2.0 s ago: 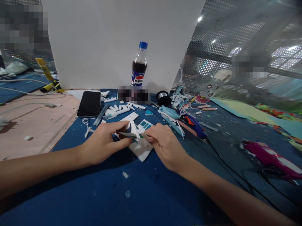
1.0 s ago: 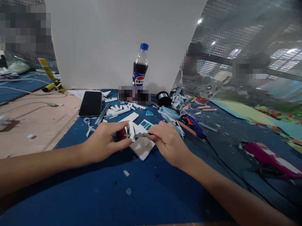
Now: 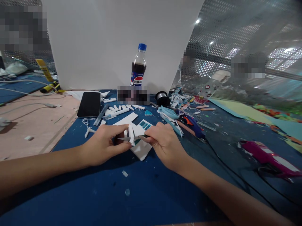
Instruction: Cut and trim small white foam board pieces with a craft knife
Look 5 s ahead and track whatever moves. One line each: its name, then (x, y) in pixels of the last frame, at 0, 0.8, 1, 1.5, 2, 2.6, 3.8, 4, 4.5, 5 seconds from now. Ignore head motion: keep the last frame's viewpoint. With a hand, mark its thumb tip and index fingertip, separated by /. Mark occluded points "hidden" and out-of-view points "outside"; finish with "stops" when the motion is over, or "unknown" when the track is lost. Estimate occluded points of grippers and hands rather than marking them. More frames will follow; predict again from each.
small white foam piece with dark side: (131, 134) (131, 136) (132, 136) (130, 135) (131, 138) (133, 140) (131, 144) (131, 144) (133, 143) (132, 147)
left hand: (130, 141)/(131, 139) (131, 141)/(132, 137) (131, 142)/(131, 141) (133, 142)/(136, 137) (134, 145)/(135, 143) (131, 144)/(134, 141) (132, 147)/(134, 142) (132, 148)/(135, 142) (130, 147)/(133, 144) (134, 151)/(138, 144)
right hand: (146, 134)/(149, 144) (143, 136)/(146, 144) (144, 135)/(147, 143) (147, 133)/(150, 141) (144, 136)/(147, 144) (145, 137)/(146, 143) (141, 140)/(143, 147) (140, 140)/(143, 148) (144, 138)/(147, 145) (140, 140)/(143, 147)

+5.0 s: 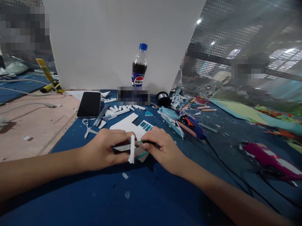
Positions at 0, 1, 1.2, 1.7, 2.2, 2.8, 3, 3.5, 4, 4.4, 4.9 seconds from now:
green craft knife: (141, 144) (141, 143) (143, 140) (140, 142) (145, 138) (151, 131) (163, 120) (169, 113) (168, 113) (157, 130) (146, 134)
small white foam piece with dark side: (132, 149) (134, 152) (134, 150) (133, 151) (134, 149) (133, 149) (132, 144) (131, 138) (130, 138) (130, 133) (128, 132)
white foam board with teal windows: (138, 134) (138, 134) (138, 134) (138, 134) (138, 134) (138, 134) (138, 134) (138, 134) (138, 134) (138, 134) (142, 127)
thin white foam offcut: hidden hidden hidden hidden hidden (143, 132) (155, 115) (163, 113) (160, 120) stops
left hand: (134, 153)/(138, 145) (132, 153)/(136, 145) (131, 151)/(134, 143) (131, 151)/(135, 142) (130, 150)/(136, 140) (132, 151)/(137, 141) (130, 146)/(135, 137) (128, 140)/(135, 130) (126, 139)/(137, 125) (129, 137)/(133, 125) (127, 136)/(133, 122)
right hand: (141, 141)/(143, 149) (146, 143)/(143, 147) (147, 141)/(145, 145) (143, 139)/(144, 147) (147, 138)/(146, 143) (148, 128)/(149, 139) (159, 117)/(158, 128) (159, 121)/(174, 113) (164, 117)/(171, 112) (148, 137)/(150, 129) (150, 149)/(142, 132)

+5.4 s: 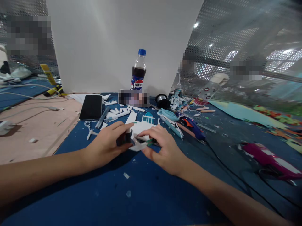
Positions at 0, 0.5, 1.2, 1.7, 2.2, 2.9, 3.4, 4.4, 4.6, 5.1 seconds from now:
green craft knife: (151, 143) (149, 147) (150, 145) (151, 144) (152, 145) (156, 127) (151, 130) (151, 130) stops
small white foam piece with dark side: (132, 139) (134, 140) (131, 140) (130, 142) (132, 142) (127, 136) stops
left hand: (130, 139)/(135, 126) (134, 142)/(141, 123) (135, 147)/(132, 135) (135, 147)/(125, 142) (133, 143)/(130, 140) (134, 140)/(128, 133) (129, 137)/(129, 131) (131, 136)/(131, 129) stops
right hand: (143, 146)/(140, 140) (142, 150)/(138, 150) (144, 149)/(138, 148) (146, 147)/(138, 143) (145, 147)/(137, 141) (153, 128)/(150, 134) (148, 132)/(142, 132) (149, 131)/(150, 137) (149, 130)/(150, 137) (149, 130)/(151, 140)

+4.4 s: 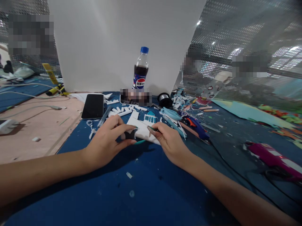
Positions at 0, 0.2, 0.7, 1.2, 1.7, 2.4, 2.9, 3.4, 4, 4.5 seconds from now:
green craft knife: (153, 129) (153, 129) (152, 128) (151, 128) (152, 127) (152, 127) (159, 148) (158, 151) stops
right hand: (152, 130)/(152, 136) (152, 129)/(153, 136) (152, 129)/(154, 139) (153, 129)/(154, 139) (154, 128)/(155, 138) (155, 128)/(152, 139) (148, 129)/(152, 148) (146, 133)/(151, 153) stops

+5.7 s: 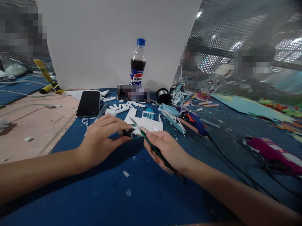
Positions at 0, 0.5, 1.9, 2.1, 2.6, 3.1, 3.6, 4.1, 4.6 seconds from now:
green craft knife: (155, 149) (155, 150) (159, 138) (158, 137) (158, 137) (161, 142) (162, 146) (163, 146) (161, 151)
left hand: (129, 133)/(130, 129) (129, 134)/(131, 130) (130, 134)/(133, 127) (130, 133)/(131, 125) (127, 132)/(132, 123) (127, 134)/(130, 118) (128, 132)/(130, 119) (128, 132)/(129, 124) (128, 132)/(130, 125)
right hand: (144, 131)/(149, 152) (143, 131)/(149, 154) (144, 131)/(138, 130) (145, 135)/(137, 134) (144, 132)/(136, 136) (144, 132)/(138, 136) (144, 133)/(137, 135) (145, 133)/(137, 133) (148, 126)/(142, 134)

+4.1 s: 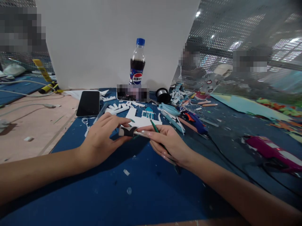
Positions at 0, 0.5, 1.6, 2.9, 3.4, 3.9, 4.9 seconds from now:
green craft knife: (162, 145) (161, 150) (160, 160) (156, 143) (154, 143) (147, 124) (140, 137)
left hand: (128, 131)/(129, 123) (128, 131)/(130, 124) (128, 137)/(129, 127) (129, 136)/(131, 120) (130, 135)/(132, 121) (129, 134)/(130, 122) (129, 136)/(135, 119)
right hand: (145, 132)/(137, 132) (148, 125)/(142, 134) (143, 137)/(144, 147) (139, 136)/(132, 134) (143, 129)/(134, 136) (152, 126)/(152, 138) (147, 133)/(146, 143)

